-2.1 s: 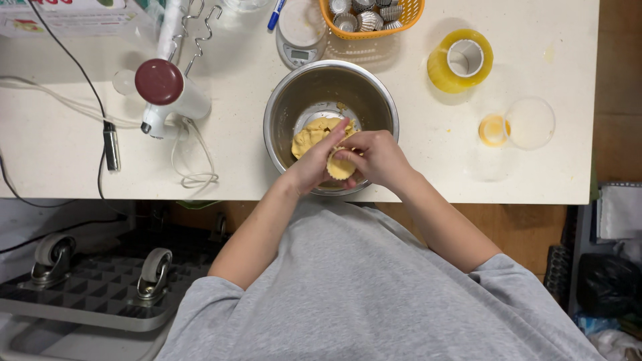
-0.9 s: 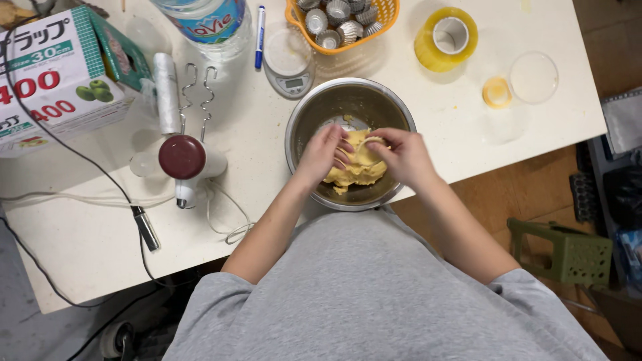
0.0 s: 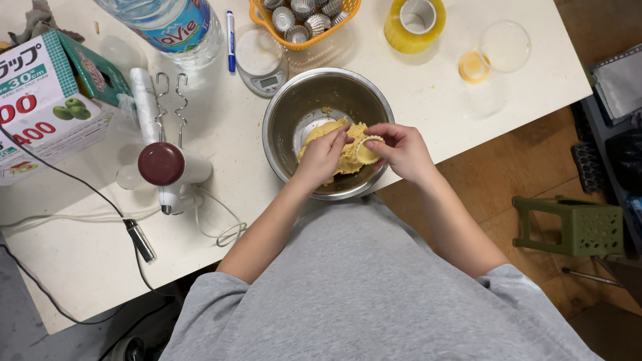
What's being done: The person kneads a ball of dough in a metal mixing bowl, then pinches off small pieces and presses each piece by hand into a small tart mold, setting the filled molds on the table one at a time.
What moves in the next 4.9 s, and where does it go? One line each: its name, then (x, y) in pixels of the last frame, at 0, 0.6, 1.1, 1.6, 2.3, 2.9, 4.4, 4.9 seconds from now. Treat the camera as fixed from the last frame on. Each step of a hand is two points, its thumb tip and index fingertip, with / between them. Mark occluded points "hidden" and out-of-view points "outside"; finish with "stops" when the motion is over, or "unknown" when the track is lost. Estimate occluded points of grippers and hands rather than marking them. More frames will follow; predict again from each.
small fluted tart mold lined with dough: (369, 149) (345, 157) (343, 153) (343, 161) (341, 164) (341, 169) (326, 155) (337, 168)
left hand: (346, 132)/(351, 123) (334, 130)/(346, 119) (334, 129)/(335, 101) (336, 136)/(335, 108) (329, 138)/(337, 110) (328, 135)/(341, 112) (296, 124)/(333, 119) (306, 129)/(353, 136)
right hand: (368, 144)/(366, 137) (342, 148)/(343, 140) (344, 147)/(342, 135) (340, 149)/(339, 143) (339, 157)/(338, 147) (343, 150)/(339, 153) (351, 138)/(348, 111) (331, 160)/(329, 150)

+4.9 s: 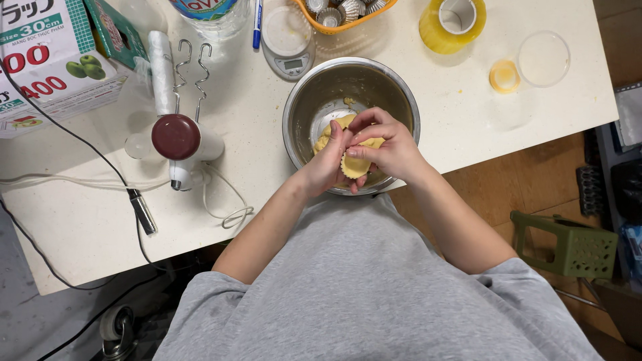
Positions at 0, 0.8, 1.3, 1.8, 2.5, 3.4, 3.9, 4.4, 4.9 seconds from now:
small fluted tart mold lined with dough: (355, 162) (343, 144) (355, 153) (368, 155) (383, 141) (391, 134) (389, 134) (396, 138) (394, 137)
left hand: (331, 118)/(375, 132) (332, 116)/(355, 114) (342, 124)/(360, 114) (363, 124)/(370, 112) (368, 112)/(376, 99) (373, 107)/(382, 97) (386, 105)/(384, 95) (396, 111)/(395, 96) (387, 111)/(376, 86)
right hand: (350, 154)/(350, 143) (375, 143)/(381, 125) (356, 144)/(356, 132) (364, 147)/(362, 138) (380, 139)/(371, 127) (390, 137)/(379, 129) (384, 128)/(380, 119) (393, 135)/(387, 124) (393, 129)/(388, 119)

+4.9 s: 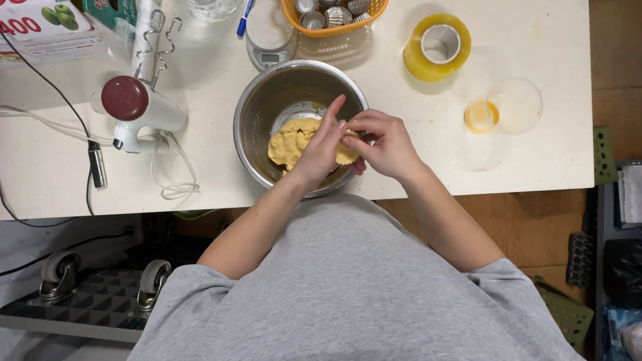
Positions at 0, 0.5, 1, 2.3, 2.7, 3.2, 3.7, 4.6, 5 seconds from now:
small fluted tart mold lined with dough: (346, 148) (346, 153) (348, 149) (347, 152) (346, 153) (341, 149) (351, 157) (410, 135) (410, 135)
left hand: (340, 120)/(343, 96) (348, 127)/(352, 110) (342, 123)/(342, 95) (331, 118)/(356, 105) (328, 123)/(351, 109) (317, 118)/(344, 114) (335, 119)/(361, 120) (270, 119)/(278, 110) (262, 129)/(284, 136)
right hand: (346, 139)/(343, 129) (351, 142)/(345, 137) (348, 141)/(344, 139) (377, 132)/(353, 130) (345, 154)/(343, 130) (372, 142)/(370, 124) (376, 142)/(375, 129) (411, 147)/(435, 121) (359, 153)/(357, 130)

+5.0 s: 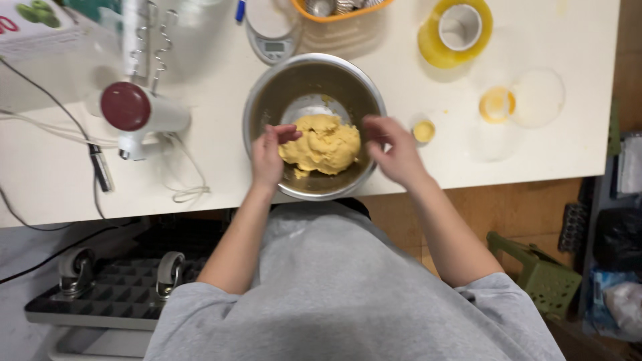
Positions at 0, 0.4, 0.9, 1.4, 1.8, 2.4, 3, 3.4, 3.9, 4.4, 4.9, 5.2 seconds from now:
small piece of yellow dough: hidden hidden hidden (354, 140) (329, 142) (328, 135) (357, 134) (358, 134) (315, 121) (317, 151) (353, 146) (342, 155)
left hand: (269, 126)/(292, 130) (274, 139)/(290, 136) (276, 134)/(295, 137) (311, 144)/(317, 122) (341, 136)/(340, 132) (309, 107)/(334, 113) (337, 146)/(344, 138) (330, 146)/(331, 104) (313, 85)/(330, 82) (283, 103)/(331, 124) (286, 106)/(327, 114) (315, 171)/(323, 134)
right hand: (371, 146)/(369, 121) (305, 140)/(334, 101) (316, 110)/(329, 112) (381, 120)/(359, 125) (374, 136)/(325, 132) (329, 126)/(328, 126) (355, 113)/(353, 131) (400, 108)/(358, 110) (362, 137)/(377, 110) (299, 160)/(300, 134) (373, 135)/(368, 133) (396, 115)/(346, 135)

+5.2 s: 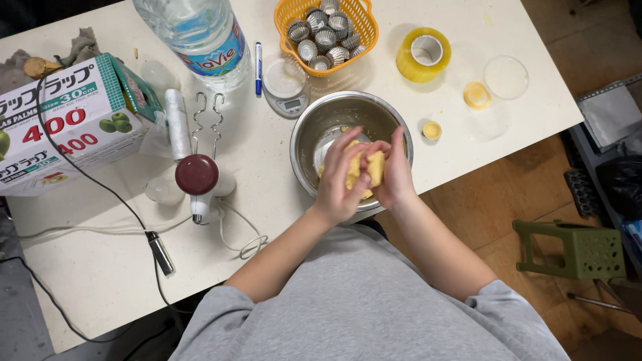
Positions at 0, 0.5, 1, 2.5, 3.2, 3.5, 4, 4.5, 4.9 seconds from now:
small piece of yellow dough: (374, 167) (339, 168) (370, 163) (364, 184) (405, 141) (376, 135) (373, 125) (393, 133) (398, 144)
left hand: (367, 175)/(363, 146) (327, 129)/(340, 155) (313, 139)/(349, 132) (347, 133)/(354, 110) (422, 156)/(403, 125) (366, 128)/(367, 126) (367, 120)/(356, 109) (310, 62)/(304, 57) (314, 44)/(314, 35)
right hand: (407, 121)/(373, 149) (381, 154)/(380, 106) (354, 158)/(354, 150) (376, 176)/(364, 115) (443, 99)/(400, 92) (390, 116)/(369, 123) (377, 126)/(372, 126) (399, 134)/(397, 129) (403, 143)/(401, 138)

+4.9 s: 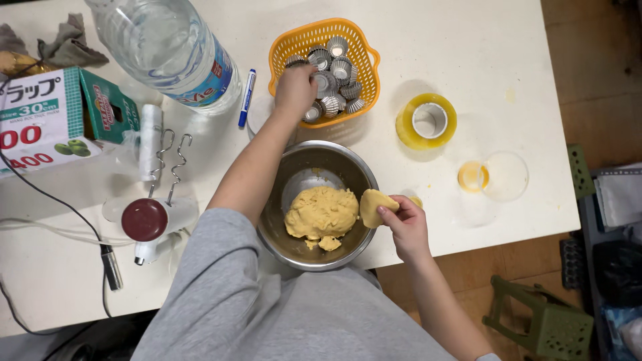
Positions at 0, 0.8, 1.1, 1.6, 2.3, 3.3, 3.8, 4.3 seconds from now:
small piece of yellow dough: (376, 208) (325, 227) (314, 227) (315, 226) (316, 222) (315, 217) stops
small fluted metal tart mold: (312, 78) hidden hidden hidden (315, 246) hidden hidden hidden
left hand: (315, 78)/(317, 68) (320, 219)/(328, 208) (308, 217)/(316, 208) (311, 222)/(318, 208) (308, 218)/(308, 210) (315, 224)/(305, 210) (313, 219)/(310, 214) (311, 216)/(310, 213)
right hand: (381, 208)/(381, 201) (321, 231)/(331, 214) (310, 227)/(322, 210) (315, 224)/(319, 216) (319, 223)/(318, 218) (318, 221)/(317, 228) (320, 219)/(317, 222) (319, 215)/(314, 214)

